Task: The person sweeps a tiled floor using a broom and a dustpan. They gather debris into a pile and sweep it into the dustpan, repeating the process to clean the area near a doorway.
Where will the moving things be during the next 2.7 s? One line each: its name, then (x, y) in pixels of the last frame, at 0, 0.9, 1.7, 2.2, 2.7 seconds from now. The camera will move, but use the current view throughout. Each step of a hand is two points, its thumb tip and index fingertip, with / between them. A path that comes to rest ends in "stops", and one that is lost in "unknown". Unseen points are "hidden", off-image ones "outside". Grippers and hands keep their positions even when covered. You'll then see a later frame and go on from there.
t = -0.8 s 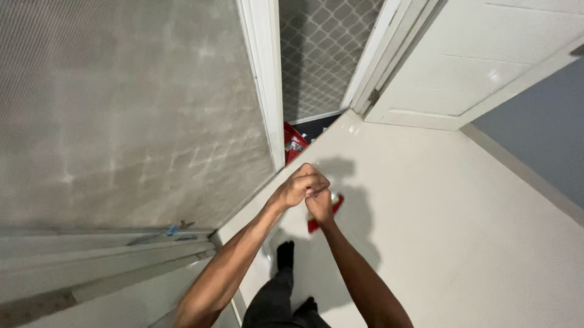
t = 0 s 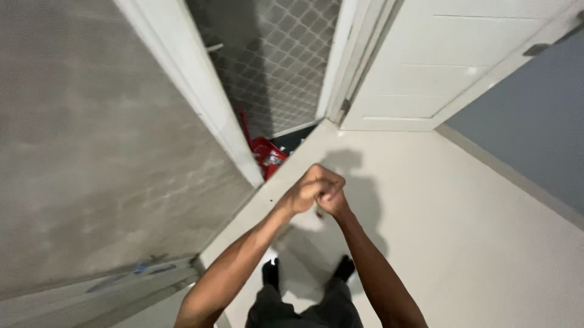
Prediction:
broom with red bristles: (320, 212) (393, 199) (397, 157) (512, 165) (420, 140)
left hand: (328, 189)/(319, 197) (357, 166)/(349, 174) (405, 117)/(394, 123) (469, 130)/(466, 143) (397, 113)/(390, 124)
right hand: (316, 189)/(318, 189) (346, 190)/(347, 194) (358, 147)/(358, 148) (445, 164)/(447, 165) (365, 153)/(367, 156)

